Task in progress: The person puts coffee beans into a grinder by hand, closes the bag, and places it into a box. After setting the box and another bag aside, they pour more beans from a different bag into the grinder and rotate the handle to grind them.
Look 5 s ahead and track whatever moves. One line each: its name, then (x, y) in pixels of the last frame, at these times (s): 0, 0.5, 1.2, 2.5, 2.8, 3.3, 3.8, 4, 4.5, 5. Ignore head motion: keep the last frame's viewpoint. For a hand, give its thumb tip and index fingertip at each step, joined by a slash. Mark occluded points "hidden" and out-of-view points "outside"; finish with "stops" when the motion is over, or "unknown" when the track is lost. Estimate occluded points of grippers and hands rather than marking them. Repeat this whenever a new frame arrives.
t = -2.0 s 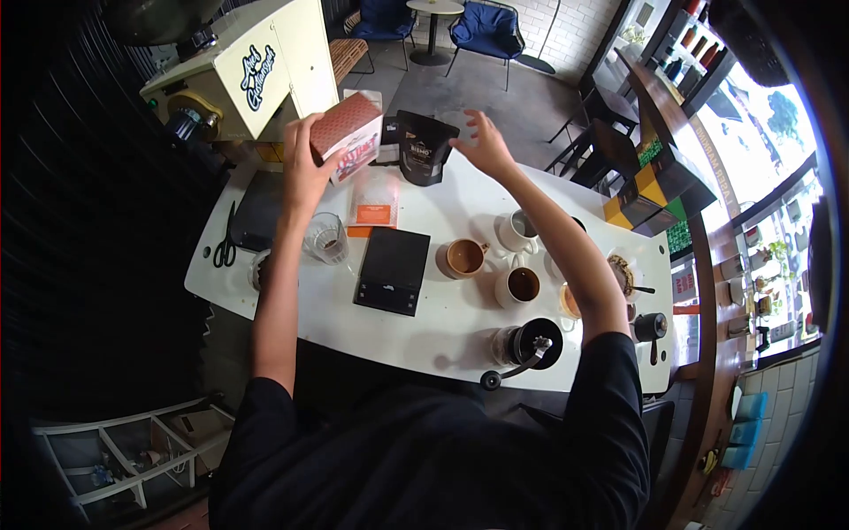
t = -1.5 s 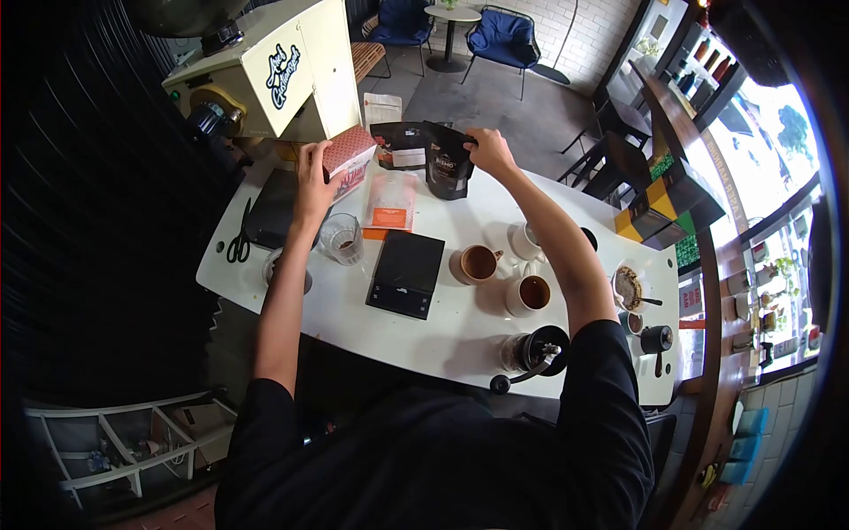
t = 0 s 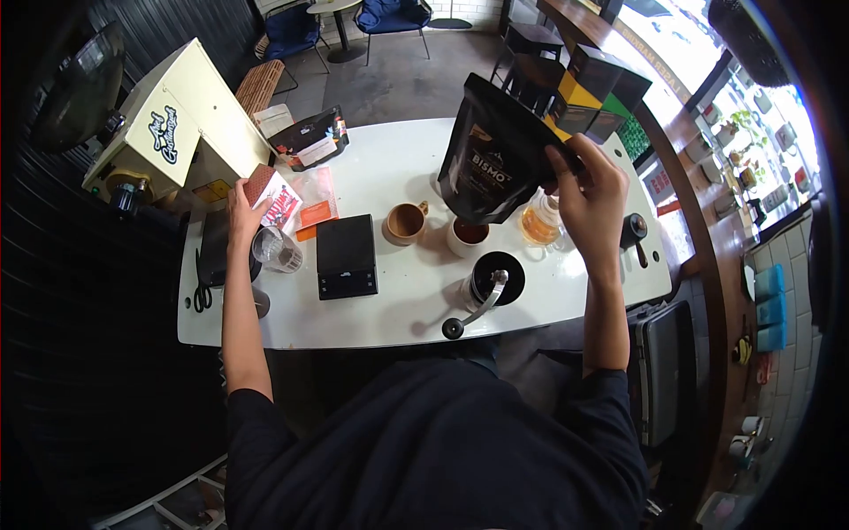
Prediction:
black Bismo coffee bag: (494, 156) (581, 201) (579, 277) (597, 270) stops
left hand: (269, 199)/(247, 179) (254, 181)/(223, 168) (586, 308)/(562, 302) (603, 284)/(586, 265) (604, 282)/(586, 264) (603, 281)/(584, 263) (605, 282)/(587, 259) (611, 285)/(594, 258) (611, 281)/(591, 255) (603, 286)/(596, 280)
right hand: (554, 155)/(562, 161) (632, 225)/(638, 224) (600, 300)/(603, 284) (605, 297)/(603, 286) (606, 296)/(603, 287) (607, 295)/(604, 288) (608, 295)/(604, 287) (606, 295)/(603, 287) (608, 294)/(605, 288) (609, 294)/(608, 293)

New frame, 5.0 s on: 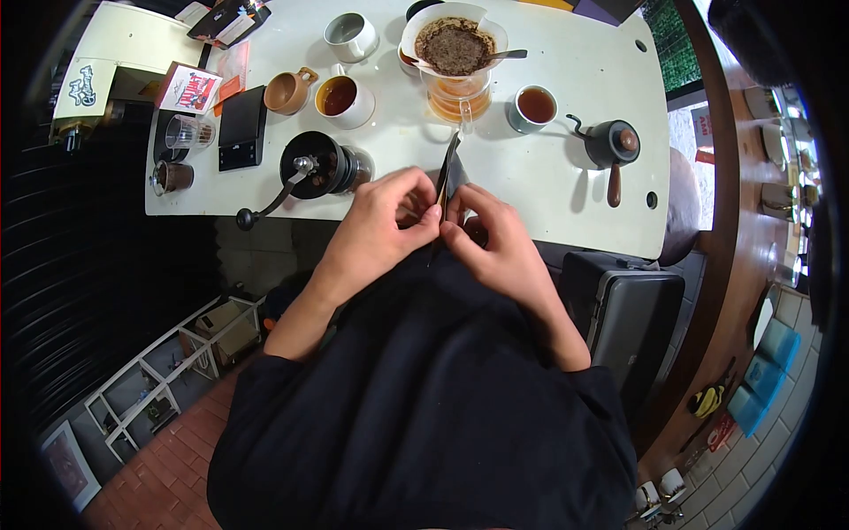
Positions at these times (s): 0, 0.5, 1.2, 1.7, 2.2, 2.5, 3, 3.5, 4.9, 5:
black Bismo coffee bag: (448, 182) (466, 184) (463, 182) (471, 201) (473, 206) (474, 205) (462, 205) (473, 188) (474, 196) (472, 189)
left hand: (442, 211)/(433, 196) (452, 215)/(445, 214) (467, 212)/(457, 224) (439, 217)/(422, 236) (459, 222)/(454, 198) (461, 263)/(450, 232) (486, 246)/(443, 165) (493, 238)/(464, 159) (232, 340)/(251, 281) (165, 259)/(184, 210)
right hand: (442, 228)/(454, 224) (449, 236)/(470, 222) (471, 226)/(484, 229) (503, 222)/(520, 229) (497, 227)/(510, 228) (510, 215)/(521, 199) (495, 228)/(488, 205) (494, 250)/(490, 233) (509, 230)/(504, 224) (502, 223)/(498, 219)

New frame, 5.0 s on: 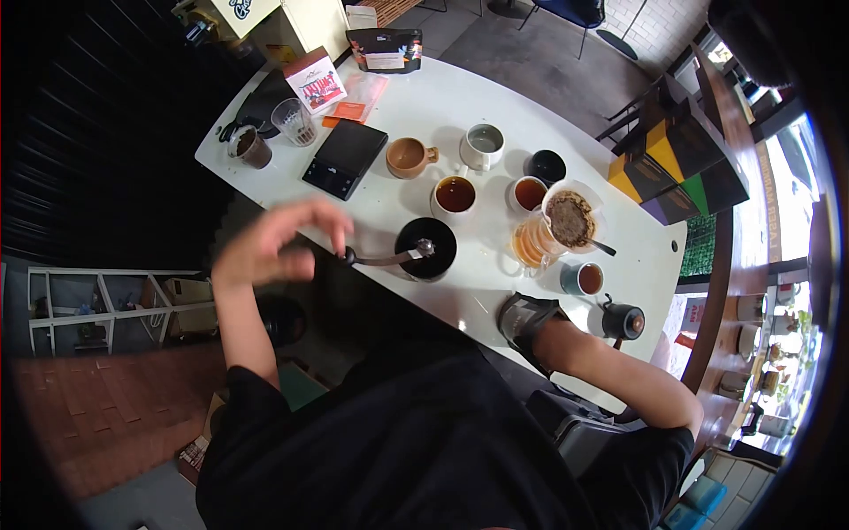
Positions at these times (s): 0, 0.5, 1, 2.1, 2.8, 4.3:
black Bismo coffee bag: (527, 325) (507, 316) (501, 316) hidden hidden (494, 287)
black pouch with colorful label: (386, 50) (386, 50) (386, 50) (386, 50) (386, 50) (402, 62)
white pouch: (361, 17) (361, 17) (369, 12) (348, 25) (357, 27) (357, 38)
left hand: (321, 270)/(346, 232) (355, 4)/outside outside (348, 6)/(352, 3) (367, 7)/outside (405, 49)/(413, 41)
right hand: (539, 358)/(534, 353) (513, 358)/(515, 357) (482, 364)/(491, 356) unknown

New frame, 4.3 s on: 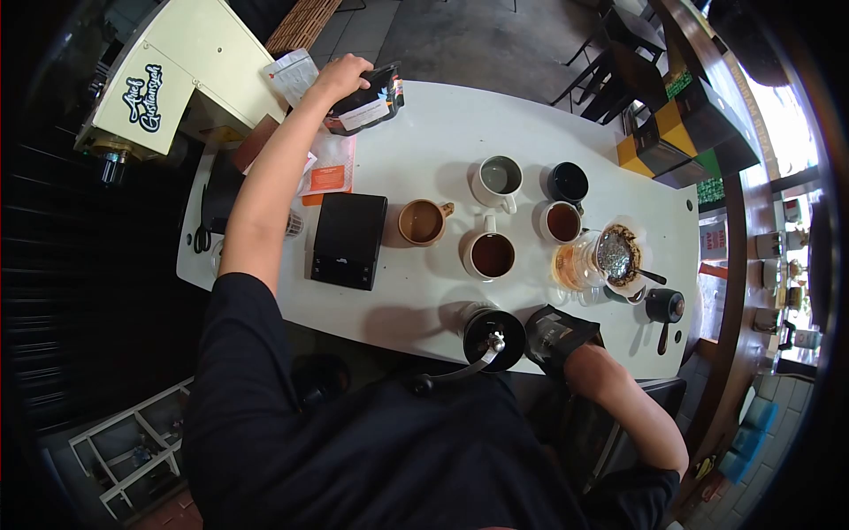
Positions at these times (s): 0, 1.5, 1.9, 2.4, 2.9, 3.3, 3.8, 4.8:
black Bismo coffee bag: (557, 338) (558, 344) (559, 346) (559, 356) (571, 367) (569, 351) (562, 343) (549, 360)
black pouch with colorful label: (365, 101) (379, 92) (388, 129) stops
left hand: (365, 85)/(370, 72) (357, 82)/(356, 59) (372, 196)/(359, 153) (534, 453)/(551, 423) (576, 407)/(571, 348) (575, 382)/(571, 326) (564, 373)/(560, 324) (542, 367)/(541, 325)
right hand: (570, 384)/(572, 382) (576, 375)/(576, 376) (576, 378)/(576, 379) (582, 375)/(580, 377) (585, 378)/(577, 376) (619, 363)/(612, 358) (642, 352)/(636, 347) (522, 353)/(517, 347)

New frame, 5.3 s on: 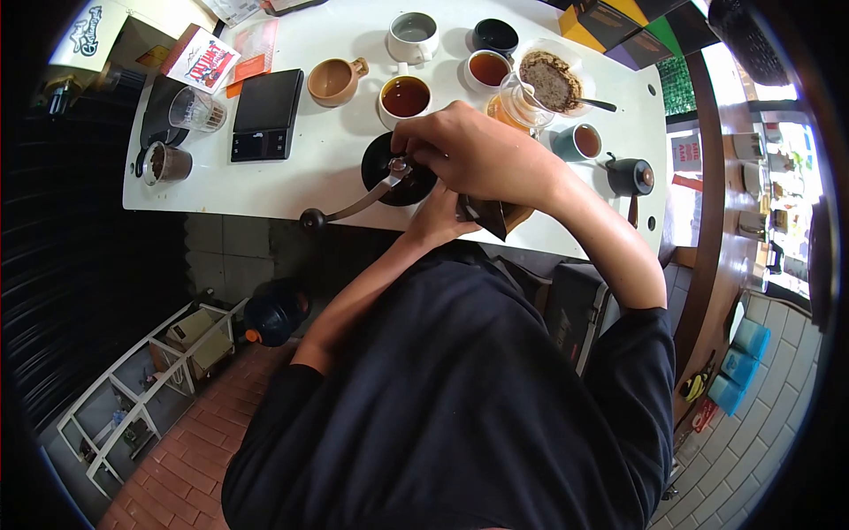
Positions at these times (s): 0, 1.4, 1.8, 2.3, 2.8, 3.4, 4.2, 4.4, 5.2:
black Bismo coffee bag: (492, 215) (481, 197) (485, 197) (490, 198) (492, 204) (494, 197) (431, 250) (427, 254) (468, 254)
left hand: (479, 229)/(473, 174) (483, 224)/(477, 167) (482, 225)/(477, 168) (482, 224)/(477, 169) (480, 223)/(468, 171) (482, 223)/(477, 168) (447, 274)/(440, 226) (443, 276)/(430, 230) (467, 276)/(462, 216)
right hand: (423, 155)/(408, 148) (523, 212)/(522, 213) (528, 212)/(523, 215) (523, 198)/(511, 194) (422, 156)/(404, 149) (479, 139)/(471, 131) (448, 153)/(429, 143) (435, 156)/(420, 140) (466, 150)/(461, 141)

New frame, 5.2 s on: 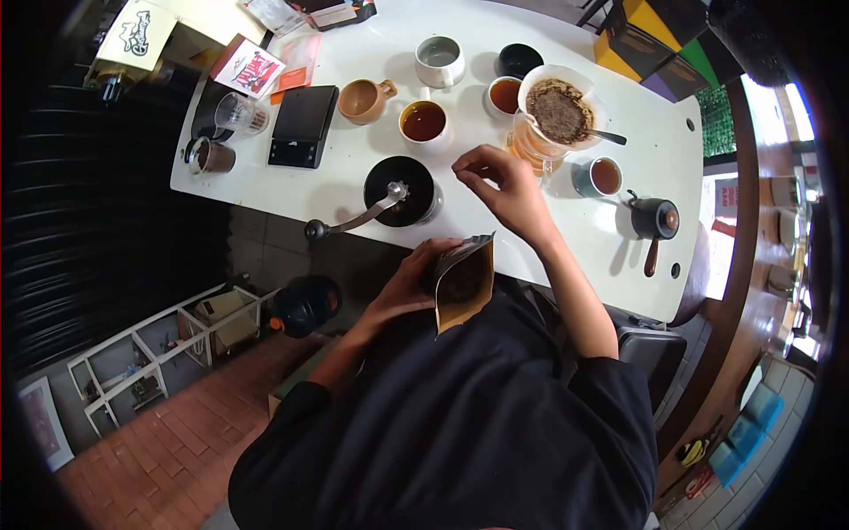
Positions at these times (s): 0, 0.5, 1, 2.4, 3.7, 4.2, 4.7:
black Bismo coffee bag: (462, 280) (462, 265) (472, 296) (460, 278) (461, 270) (502, 208) (608, 162)
left hand: (459, 301)/(461, 242) (453, 298)/(449, 237) (465, 315)/(485, 265) (467, 308)/(476, 259) (465, 304)/(478, 248) (473, 266)/(494, 202) (529, 141)/(575, 130)
right hand: (462, 179)/(458, 170) (485, 293)/(481, 279) (511, 340)/(499, 327) (507, 291)/(481, 286) (516, 285)/(484, 273) (677, 247)/(672, 231) (758, 112)/(689, 52)

